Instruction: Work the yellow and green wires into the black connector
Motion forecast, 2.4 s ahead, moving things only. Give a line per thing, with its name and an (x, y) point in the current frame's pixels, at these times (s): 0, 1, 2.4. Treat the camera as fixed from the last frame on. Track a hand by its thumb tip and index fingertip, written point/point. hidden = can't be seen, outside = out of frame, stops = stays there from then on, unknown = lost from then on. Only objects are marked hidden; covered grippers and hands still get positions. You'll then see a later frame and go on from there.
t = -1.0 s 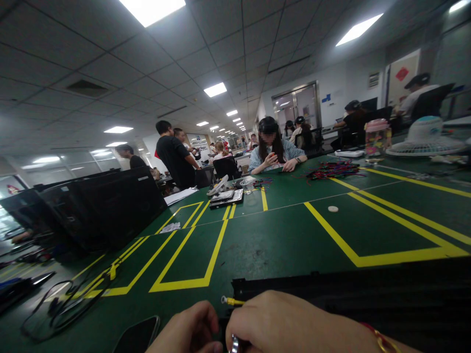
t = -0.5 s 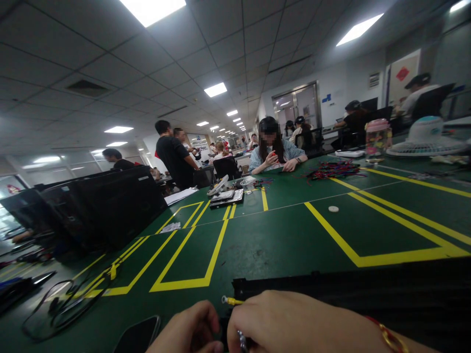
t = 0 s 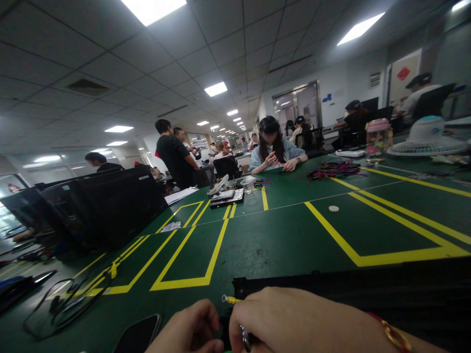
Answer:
right hand: outside (255, 346)/(244, 349) (247, 351)/outside

